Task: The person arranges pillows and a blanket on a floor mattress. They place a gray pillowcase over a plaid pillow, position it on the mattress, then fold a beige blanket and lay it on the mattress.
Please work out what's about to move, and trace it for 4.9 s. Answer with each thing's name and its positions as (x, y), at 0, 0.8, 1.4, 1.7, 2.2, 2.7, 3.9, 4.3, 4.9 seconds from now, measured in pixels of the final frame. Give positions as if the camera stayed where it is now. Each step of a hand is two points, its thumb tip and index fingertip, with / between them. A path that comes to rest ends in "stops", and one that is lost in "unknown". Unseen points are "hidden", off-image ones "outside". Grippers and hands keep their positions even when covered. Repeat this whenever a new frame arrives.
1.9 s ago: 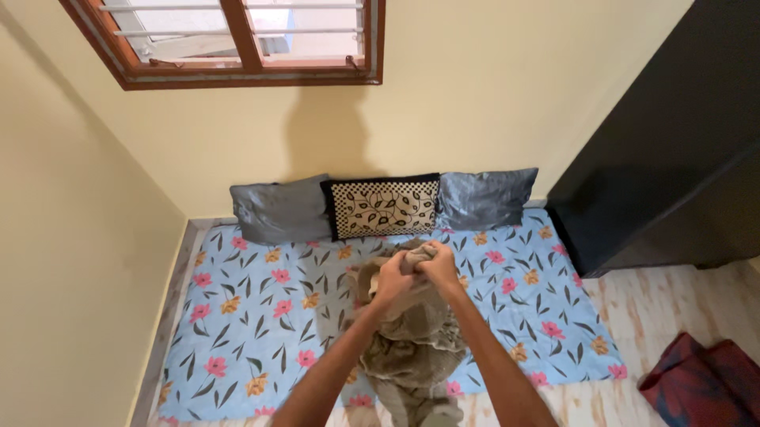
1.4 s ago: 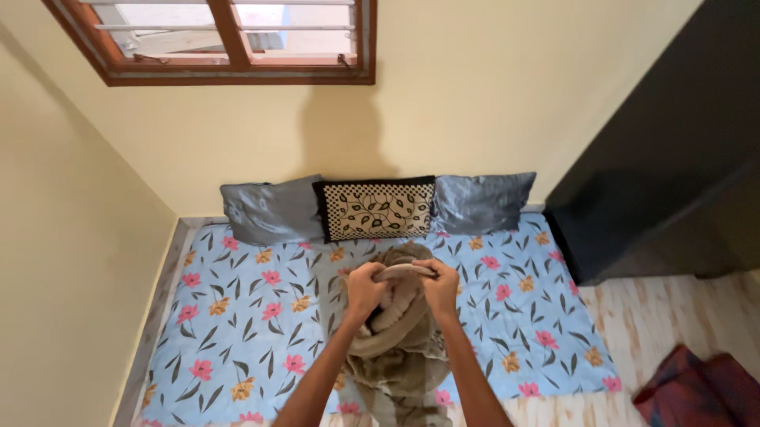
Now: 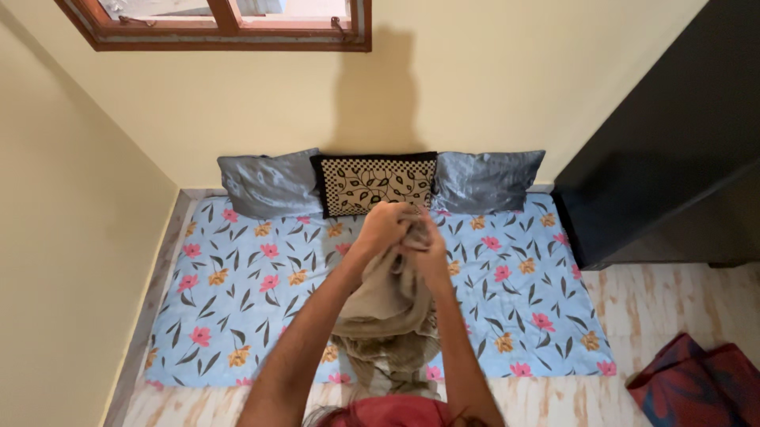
beige blanket: (387, 302) (400, 297) (405, 304) (410, 300) (395, 315) (398, 308) (385, 301) (429, 266) (452, 287)
left hand: (404, 219)/(407, 213) (347, 269)/(344, 269) (417, 259)/(418, 241) (395, 277)/(403, 266) (413, 227)/(417, 222) (400, 257)/(402, 249) (420, 212)/(423, 203) (338, 262)/(341, 256) (244, 248)/(240, 243)
right hand: (399, 244)/(421, 207) (497, 229)/(507, 218) (460, 229)/(470, 220) (479, 227)/(493, 219) (417, 260)/(439, 222) (442, 242)/(446, 227) (420, 219)/(424, 199) (563, 169)/(577, 160) (678, 224)/(699, 219)

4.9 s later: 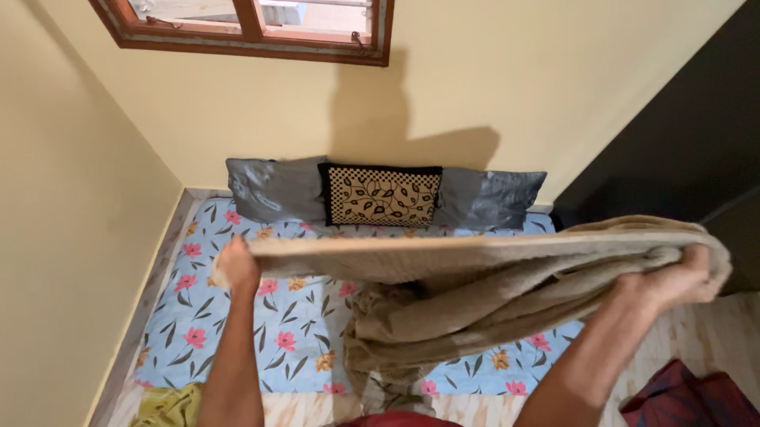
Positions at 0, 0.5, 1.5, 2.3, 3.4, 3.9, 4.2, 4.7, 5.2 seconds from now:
beige blanket: (457, 297) (404, 309) (413, 311) (398, 326) (400, 326) (396, 323) (397, 316) (398, 308) (403, 270)
left hand: (250, 246)/(246, 242) (401, 231)/(407, 239) (377, 268)/(390, 266) (401, 229)/(410, 237) (423, 225)/(435, 213) (416, 231)/(445, 227) (422, 236)/(429, 232) (454, 203)/(459, 199) (362, 145)/(368, 136)
right hand: (682, 246)/(703, 242) (438, 237)/(449, 225) (424, 225)/(422, 205) (409, 240)/(408, 228) (427, 252)/(438, 250) (421, 291)/(427, 286) (431, 294)/(429, 286) (413, 274)/(432, 269) (474, 262)/(470, 263)

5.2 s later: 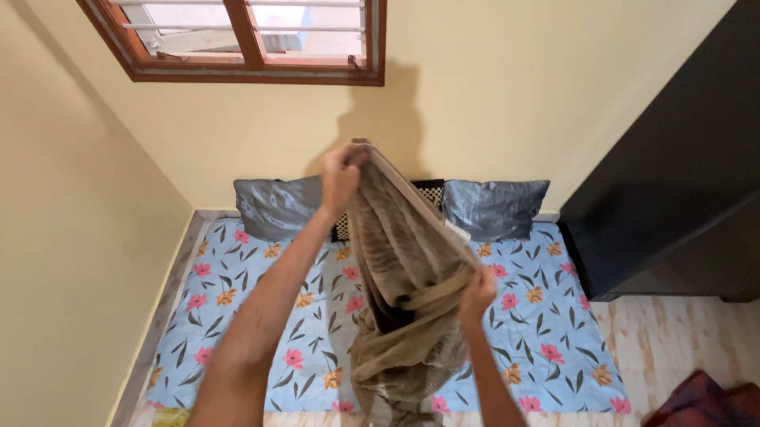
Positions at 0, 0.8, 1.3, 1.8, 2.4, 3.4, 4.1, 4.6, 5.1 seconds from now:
beige blanket: (406, 279) (399, 264) (398, 298) (392, 298) (395, 283) (380, 296) (387, 301) (393, 303) (377, 284)
left hand: (359, 158)/(365, 149) (326, 147)/(309, 132) (398, 199)/(402, 189) (409, 171)/(413, 160) (389, 168)/(393, 154) (397, 173)/(401, 159) (411, 191)/(416, 179) (411, 208)/(418, 195) (300, 158)/(298, 146)
right hand: (478, 269)/(474, 271) (469, 159)/(464, 172) (410, 204)/(417, 207) (410, 253)/(426, 236) (457, 271)/(471, 264) (396, 288)/(393, 274) (392, 255)/(406, 240) (400, 295)/(412, 290) (455, 289)/(465, 288)

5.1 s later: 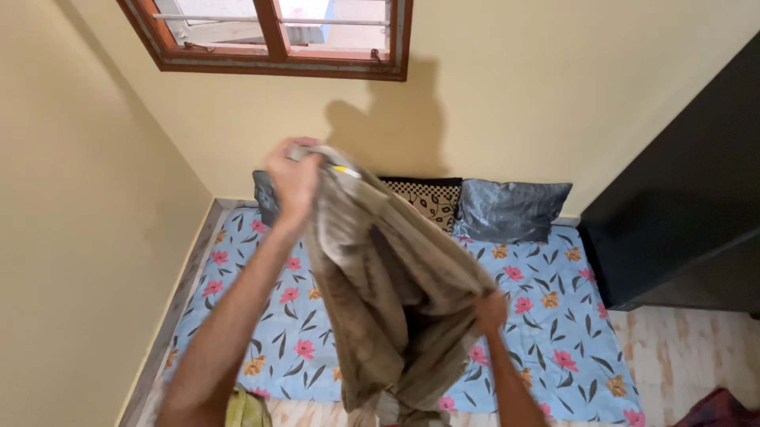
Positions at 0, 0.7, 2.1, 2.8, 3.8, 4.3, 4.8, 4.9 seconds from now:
beige blanket: (392, 285) (452, 214) (423, 327) (417, 320) (422, 322) (417, 316) (414, 321) (426, 318)
left hand: (318, 158)/(315, 146) (152, 90)/(120, 75) (408, 249)/(411, 237) (371, 229)/(374, 219) (382, 234)/(384, 221) (345, 233)/(349, 225) (355, 239)/(361, 227) (357, 244)/(360, 231)
right hand: (472, 292)/(482, 291) (645, 24)/(643, 25) (433, 280)/(441, 265) (484, 294)/(483, 292) (391, 286)/(403, 277) (492, 311)/(489, 307) (493, 309)/(497, 296) (524, 285)/(524, 278)

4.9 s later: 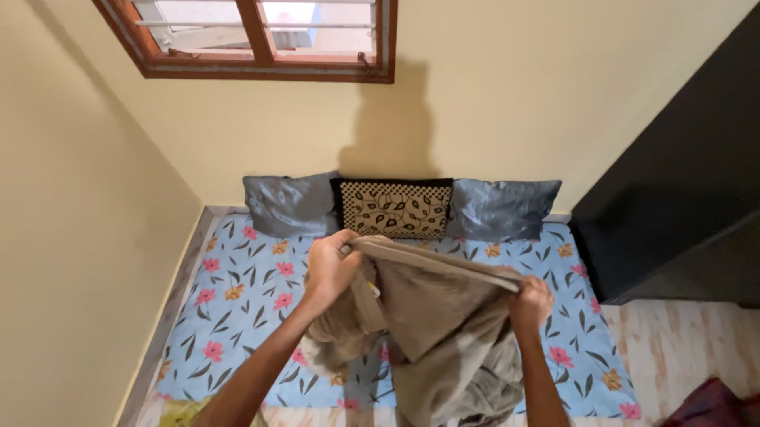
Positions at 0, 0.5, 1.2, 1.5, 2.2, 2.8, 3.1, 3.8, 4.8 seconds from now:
beige blanket: (422, 323) (424, 311) (403, 333) (400, 333) (400, 324) (393, 318) (390, 318) (390, 324) (391, 329)
left hand: (354, 249)/(357, 236) (308, 241)/(311, 237) (386, 241)/(398, 254) (389, 261)/(392, 266) (367, 241)/(366, 246) (367, 240)/(370, 245) (366, 241)/(370, 245) (371, 248)/(370, 250) (338, 259)/(339, 262)
right hand: (517, 288)/(517, 281) (573, 308)/(574, 282) (392, 268)/(390, 254) (404, 302)/(411, 288) (455, 319)/(482, 296) (401, 337)/(411, 321) (392, 326)/(406, 312) (386, 333)/(390, 324) (450, 305)/(456, 305)

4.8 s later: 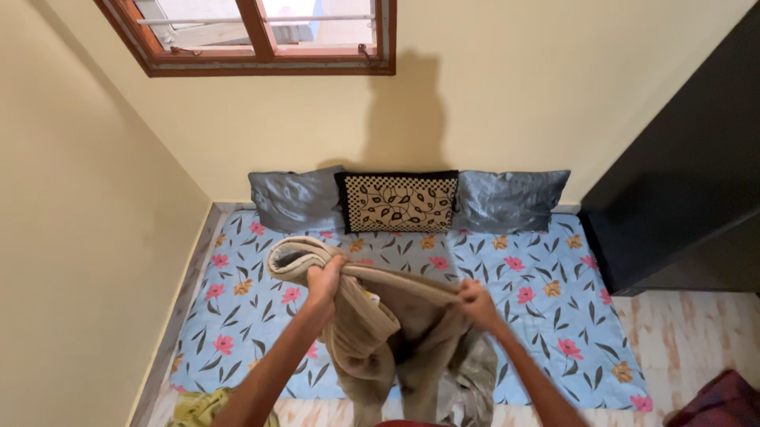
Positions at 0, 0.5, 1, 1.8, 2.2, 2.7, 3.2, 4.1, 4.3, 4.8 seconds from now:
beige blanket: (398, 326) (385, 313) (401, 305) (407, 316) (398, 331) (389, 333) (386, 328) (380, 319) (384, 321) (390, 321)
left hand: (342, 258)/(344, 261) (343, 223)/(343, 227) (359, 224)/(361, 226) (365, 282)/(367, 279) (378, 280)/(394, 285) (384, 292)/(389, 300) (381, 286)/(387, 294) (345, 256)/(354, 262) (359, 262)/(364, 266) (328, 261)/(332, 268)
right hand: (457, 301)/(463, 301) (418, 372)/(420, 354) (480, 310)/(478, 300) (474, 235)/(477, 244) (390, 285)/(390, 279) (401, 317)/(406, 299) (417, 331)/(427, 314) (417, 352)/(428, 343) (408, 325)/(415, 309) (505, 290)/(504, 285)

